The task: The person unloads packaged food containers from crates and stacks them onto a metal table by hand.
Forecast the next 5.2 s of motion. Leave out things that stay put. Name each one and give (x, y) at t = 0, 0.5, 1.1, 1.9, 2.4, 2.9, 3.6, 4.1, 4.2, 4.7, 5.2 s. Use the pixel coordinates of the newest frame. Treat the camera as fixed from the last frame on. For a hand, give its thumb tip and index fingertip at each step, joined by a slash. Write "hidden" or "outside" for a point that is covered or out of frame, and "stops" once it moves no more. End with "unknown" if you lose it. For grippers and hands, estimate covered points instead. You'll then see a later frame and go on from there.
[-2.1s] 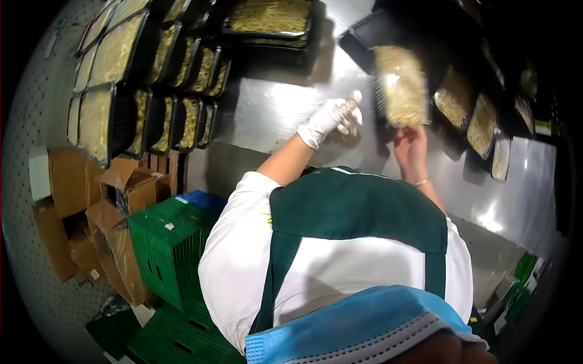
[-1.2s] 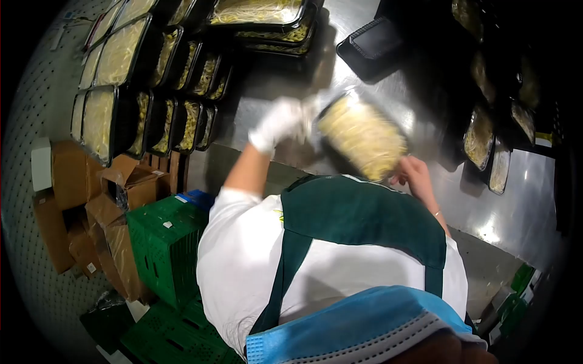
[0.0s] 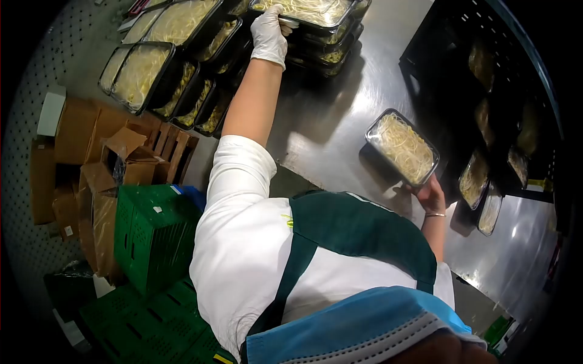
black tray of bean sprouts: (402, 148) outside outside stops
black tray of bean sprouts: (473, 178) (473, 178) (473, 178) (447, 198) (364, 172) (320, 95) (311, 98) stops
black tray of bean sprouts: (489, 209) (489, 209) (489, 209) (486, 208) (374, 146) (303, 75) (311, 88) stops
black tray of bean sprouts: (517, 167) (517, 167) (517, 167) (517, 167) (517, 167) (517, 167) (471, 185) (426, 186) (405, 157) (297, 69) (297, 69)
black tray of bean sprouts: (527, 130) (527, 130) (527, 130) (527, 130) (527, 130) (527, 130) (527, 130) (511, 183) (511, 211) (444, 157) (282, 57)
left hand: (273, 6)/(284, 11) (276, 0)/(283, 11) (299, 16)/(305, 22) (427, 196)/(424, 197) (352, 155)/(353, 149) (295, 106)/(305, 106) (446, 206)/(441, 211) (418, 195)/(419, 194) (396, 177)/(397, 178) (351, 152)/(350, 157) (262, 61)/(263, 62)
right hand: (428, 181)/(420, 162) outside (438, 145)/(463, 138) (487, 226)/(486, 228) (445, 192)/(449, 173) (508, 198)/(508, 207) (468, 216)/(470, 221) (512, 206)/(510, 203) (514, 234)/(512, 230) (477, 198)/(476, 191) (489, 243)/(497, 252)

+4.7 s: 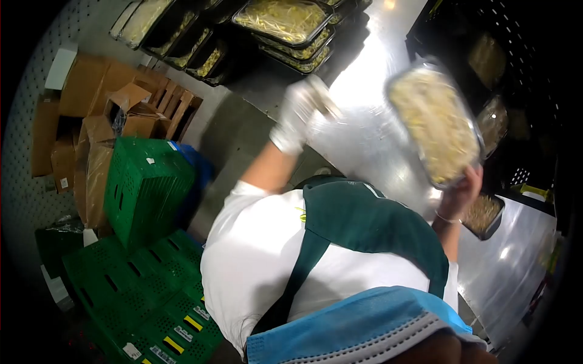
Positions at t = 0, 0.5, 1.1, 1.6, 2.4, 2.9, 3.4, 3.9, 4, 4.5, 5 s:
black tray of bean sprouts: (435, 123) (270, 5) outside stops
black tray of bean sprouts: (483, 215) (470, 231) (481, 207) (334, 128) (251, 71) stops
black tray of bean sprouts: (492, 126) (492, 126) (459, 123) (334, 168) (282, 91) stops
black tray of bean sprouts: hidden hidden hidden hidden (500, 141) (444, 157) (426, 157) (325, 122) (258, 112) (246, 89) (259, 64)
black tray of bean sprouts: hidden hidden hidden hidden hidden hidden (483, 173) (376, 177) (327, 154) (223, 55) (240, 48)
left hand: (325, 88)/(326, 97) (249, 6)/(251, 7) (450, 125)/(448, 135) (312, 150)/(319, 150) (340, 125)/(342, 139) (436, 170)/(431, 185) (420, 166)/(420, 169) (333, 179)/(338, 166) (283, 172)/(289, 156) (209, 85)/(204, 75) (305, 117)/(296, 104)
right hand: (470, 169)/(470, 161) (481, 239)/(488, 251) (482, 235)/(480, 239) (370, 164)/(371, 171) (487, 139)/(498, 153) (487, 179)/(481, 175) (493, 188)/(485, 179) (417, 190)/(425, 161) (382, 155)/(389, 130) (249, 64)/(280, 31) (439, 161)/(464, 147)

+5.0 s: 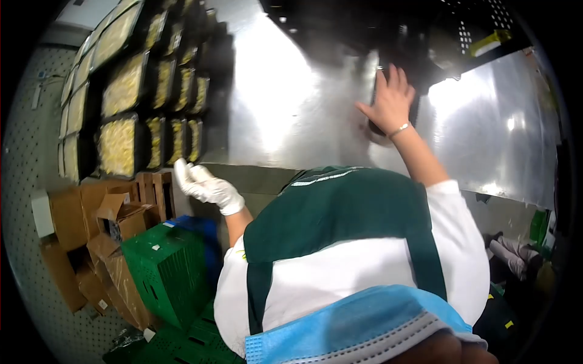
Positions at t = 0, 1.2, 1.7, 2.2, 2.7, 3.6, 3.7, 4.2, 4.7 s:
dark perforated plastic crate: (401, 27) (401, 27) (401, 27) (401, 27) (401, 27) (474, 59) (482, 70) stops
black tray of bean sprouts: (394, 105) (319, 116) (288, 144) (101, 140) (94, 150) stops
black tray of bean sprouts: hidden (446, 58) (372, 85) (114, 71) (103, 88) stops
black tray of bean sprouts: hidden hidden hidden hidden hidden (467, 101) (467, 101) (352, 111) hidden
black tray of bean sprouts: hidden hidden hidden hidden hidden (461, 156) (461, 156) (458, 166) (339, 132)
left hand: (197, 167)/(187, 161) (305, 140)/(311, 131) (271, 191)/(274, 193) (90, 194)/(96, 194) (254, 109)/(261, 118) (427, 31)/(396, 2) (443, 69)/(428, 30) (338, 125)/(342, 120) (331, 153)/(335, 163)
right hand: (354, 103)/(369, 71) (450, 74)/(445, 73) (434, 104)/(420, 93) (116, 66)/(118, 73) (492, 54)/(510, 71) (518, 114)/(521, 113) (500, 139)/(508, 131) (471, 184)/(464, 154) (396, 122)/(395, 124)

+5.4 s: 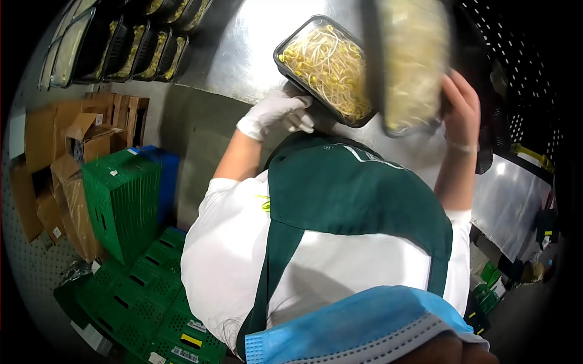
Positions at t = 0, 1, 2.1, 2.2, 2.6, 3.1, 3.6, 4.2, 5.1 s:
black tray of bean sprouts: hidden hidden (393, 100) (390, 99) (388, 96) (321, 108) (313, 37) outside outside
black tray of bean sprouts: (325, 71) hidden (387, 95) (385, 95) (360, 98) (335, 102) (317, 22) outside outside
black tray of bean sprouts: (410, 64) hidden (365, 85) (363, 84) (351, 56) (336, 28) (323, 8) outside outside
black tray of bean sprouts: hidden (318, 52) (340, 48) (341, 46) (344, 51) (324, 85) outside outside outside
black tray of bean sprouts: (484, 157) (484, 157) (471, 148) (463, 140) (460, 148) (351, 64) outside outside hidden
black tray of bean sprouts: hidden hidden hidden hidden hidden hidden (442, 83) (442, 83) (409, 79)
left hand: (302, 96)/(310, 107) (319, 62)/(329, 77) (328, 54)/(333, 48) (328, 54)/(331, 45) (320, 61)/(323, 60) (294, 98)/(304, 109) (297, 26)/(304, 20) outside (384, 57)/(379, 73)
right hand: (445, 81)/(436, 75) (429, 130)/(427, 119) (477, 156)/(477, 147) (480, 154)/(473, 148) (440, 167)/(469, 158) (511, 200)/(524, 188) outside unknown

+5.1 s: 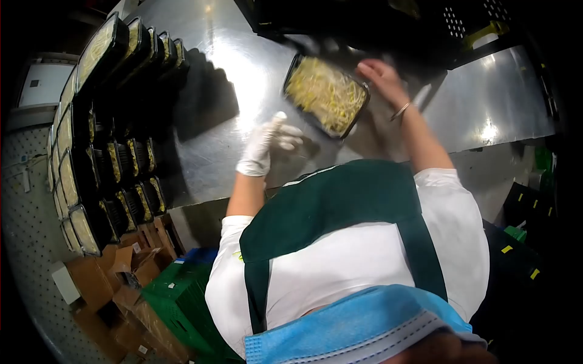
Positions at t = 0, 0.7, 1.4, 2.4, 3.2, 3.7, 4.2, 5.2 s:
black tray of bean sprouts: (326, 96) (293, 115) hidden (315, 137) (185, 107) (182, 86) stops
black tray of bean sprouts: hidden (340, 90) (324, 116) (325, 131) (170, 103) (168, 85) stops
black tray of bean sprouts: hidden hidden (400, 45) (334, 131) (155, 99) (151, 86) stops
black tray of bean sprouts: hidden hidden hidden (342, 106) (102, 116) (118, 93) stops
black tray of bean sprouts: hidden hidden hidden hidden outside outside (310, 114) (271, 124)
left hand: (276, 116)/(288, 127) (311, 136)/(319, 140) (334, 155)/(341, 170) (317, 141)/(322, 138) (165, 115)/(171, 107) (244, 102)/(259, 105) (287, 128)/(293, 129) (215, 156)/(237, 170)
right hand: (366, 61)/(367, 58) (338, 126)/(336, 111) (432, 48)/(416, 43) (416, 98)/(409, 95) (142, 73)/(151, 78) outside (429, 20)/(428, 12) outside

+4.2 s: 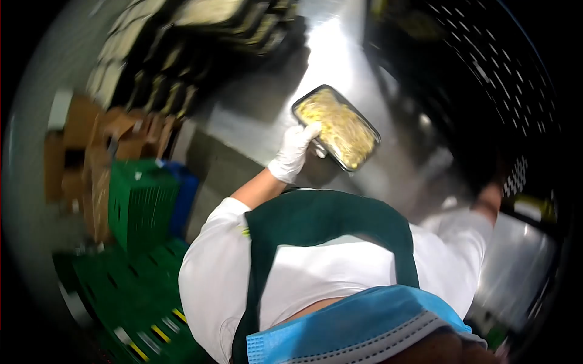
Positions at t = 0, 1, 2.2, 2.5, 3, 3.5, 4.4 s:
dark perforated plastic crate: (469, 100) (469, 100) (467, 102) (462, 91) (497, 90) (454, 263) outside
black tray of bean sprouts: (335, 127) (305, 115) (238, 83) (250, 77) hidden hidden hidden
black tray of bean sprouts: (414, 23) (409, 22) (216, 69) (226, 66) hidden hidden hidden
left hand: (312, 126)/(317, 131) (247, 105)/(253, 128) (218, 96)/(228, 95) (231, 87)/(240, 85) (350, 21)/(339, 19) (428, 8)/(428, 10) outside
right hand: (498, 141)/(503, 136) (412, 40)/(408, 43) (477, 169)/(489, 178) (524, 185)/(529, 203) (485, 214)/(511, 215) (357, 363)/outside outside

